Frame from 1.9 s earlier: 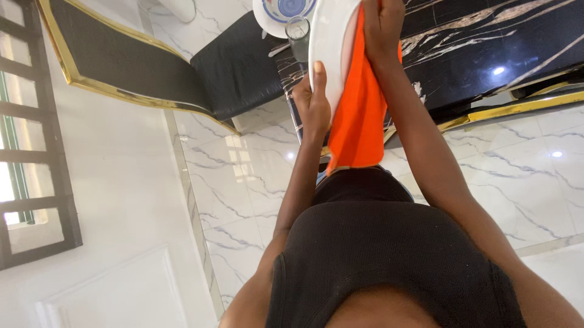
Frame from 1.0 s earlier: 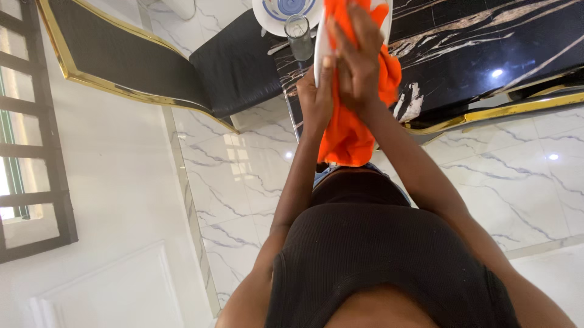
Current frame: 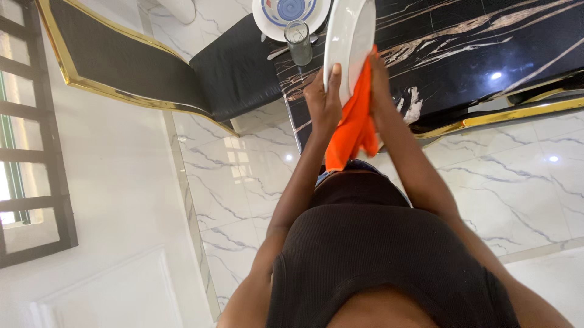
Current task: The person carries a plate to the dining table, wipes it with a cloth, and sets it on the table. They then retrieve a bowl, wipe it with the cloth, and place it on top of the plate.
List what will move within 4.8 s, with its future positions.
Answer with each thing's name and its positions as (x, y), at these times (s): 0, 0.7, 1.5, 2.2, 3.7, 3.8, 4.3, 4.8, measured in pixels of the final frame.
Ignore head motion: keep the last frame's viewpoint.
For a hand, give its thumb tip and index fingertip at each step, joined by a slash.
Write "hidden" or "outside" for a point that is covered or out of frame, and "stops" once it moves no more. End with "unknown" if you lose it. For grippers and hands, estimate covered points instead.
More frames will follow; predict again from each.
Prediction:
white dinner plate: (350, 47) (385, 33) (347, 53) (342, 52) (344, 42) (344, 42) (337, 34) (343, 66)
orange cloth: (354, 118) (380, 110) (403, 70) (373, 92) (368, 85) (372, 86) (348, 115) (397, 58)
left hand: (337, 67)/(341, 69) (382, 77)/(372, 46) (311, 70)/(318, 62) (305, 71)/(317, 54) (306, 62)/(314, 48) (305, 65)/(315, 51) (301, 66)/(316, 71) (306, 76)/(313, 75)
right hand: (373, 55)/(368, 56) (415, 53)/(406, 44) (397, 12)/(395, 4) (380, 43)/(381, 17) (363, 82)/(361, 59) (377, 63)/(393, 36) (371, 70)/(365, 68) (383, 49)/(388, 29)

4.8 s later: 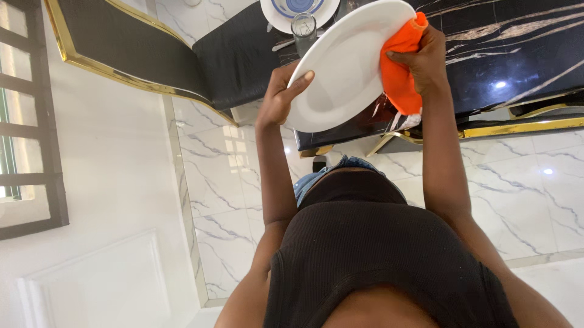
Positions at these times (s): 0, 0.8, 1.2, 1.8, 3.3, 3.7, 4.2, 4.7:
white dinner plate: (347, 66) (346, 86) (365, 40) (356, 35) (366, 55) (364, 51) (371, 52) (356, 59)
orange cloth: (401, 62) (379, 56) (373, 98) (405, 66) (384, 85) (365, 95) (374, 74) (380, 85)
left hand: (308, 73)/(316, 73) (347, 73)/(349, 54) (323, 52)/(320, 38) (306, 48)/(307, 47) (341, 64)/(343, 56) (318, 53)/(330, 71) (335, 61)/(341, 54) (321, 72)/(323, 67)
right hand: (389, 51)/(395, 30) (369, 58)/(371, 48) (395, 57)/(398, 47) (409, 39)/(419, 19) (397, 31)/(425, 22) (342, 89)/(371, 63) (342, 46)/(362, 20) (392, 13)/(403, 5)

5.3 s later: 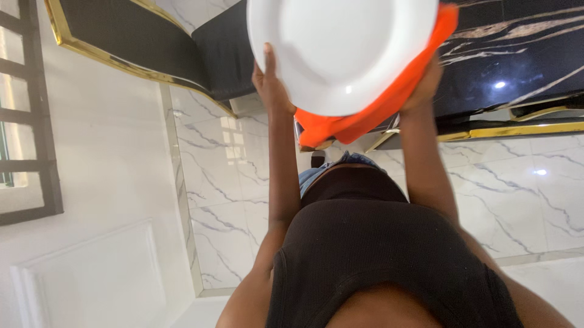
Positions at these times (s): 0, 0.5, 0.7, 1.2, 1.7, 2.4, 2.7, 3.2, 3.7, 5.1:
white dinner plate: (342, 32) (365, 24) (340, 24) (331, 43) (351, 10) (371, 48) (365, 54) (369, 41) (366, 50) (345, 25)
orange cloth: (388, 102) (368, 126) (395, 102) (394, 75) (369, 89) (392, 56) (409, 54) (376, 61) (373, 86) (368, 72)
left hand: (268, 47)/(275, 40) (290, 46)/(298, 39) (275, 43)/(282, 40) (249, 12)/(261, 16) (307, 45)/(297, 46) (330, 55)/(339, 69) (331, 58)/(331, 84) (330, 45)/(339, 57) (346, 52)/(351, 56) (299, 32)/(322, 39)
right hand: (433, 40)/(415, 35) (394, 53)/(382, 49) (422, 36)/(409, 32) (392, 35)/(391, 31) (422, 34)/(414, 30) (326, 69)/(333, 44) (367, 26)/outside (336, 67)/(358, 32) (395, 15)/(415, 1) (329, 82)/(332, 53)

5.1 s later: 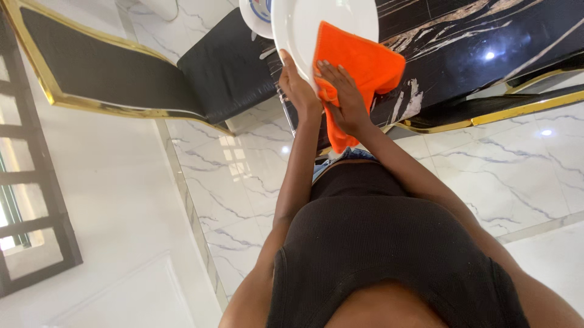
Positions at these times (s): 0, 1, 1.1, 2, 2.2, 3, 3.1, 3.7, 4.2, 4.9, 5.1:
white dinner plate: (326, 38) (357, 24) (375, 20) (449, 49) (455, 45) (460, 46) (460, 45) (477, 30) (469, 38) stops
orange cloth: (356, 75) (353, 97) stops
left hand: (282, 54)/(306, 55) (307, 1)/(325, 15) outside/(340, 15) (425, 14)/(423, 11) (436, 7)/(436, 5) (443, 9)/(437, 8) (441, 10)/(434, 14) outside (502, 9)/outside (509, 162)/(547, 173) (531, 266)/(566, 284)
right hand: (321, 97)/(318, 69) outside/(412, 1) outside (495, 52)/(493, 62) (514, 43)/(506, 44) (522, 41)/(517, 42) (527, 38)/(522, 42) outside/(527, 3) (564, 4)/outside (538, 318)/(555, 256) outside

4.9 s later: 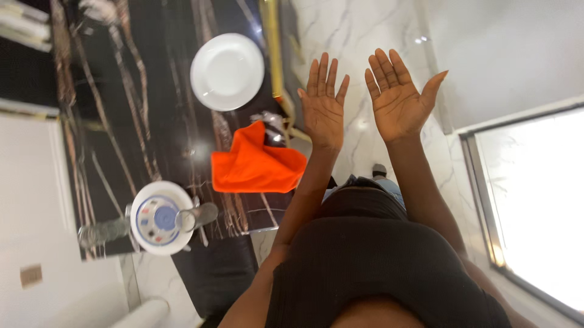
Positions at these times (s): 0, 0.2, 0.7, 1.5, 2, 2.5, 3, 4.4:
left hand: (299, 90)/(315, 60) (391, 81)/(413, 51) outside outside outside outside outside unknown
right hand: (445, 75)/(390, 53) (568, 104)/(509, 65) outside outside outside outside outside unknown

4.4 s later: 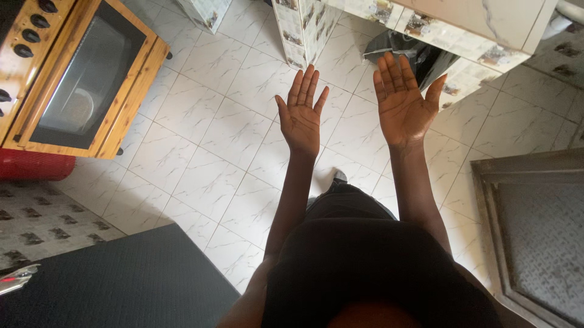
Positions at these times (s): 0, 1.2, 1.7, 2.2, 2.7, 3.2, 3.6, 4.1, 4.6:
left hand: (275, 99)/(302, 72) outside outside outside outside outside outside outside outside
right hand: (446, 80)/(401, 58) outside outside outside outside outside outside outside outside

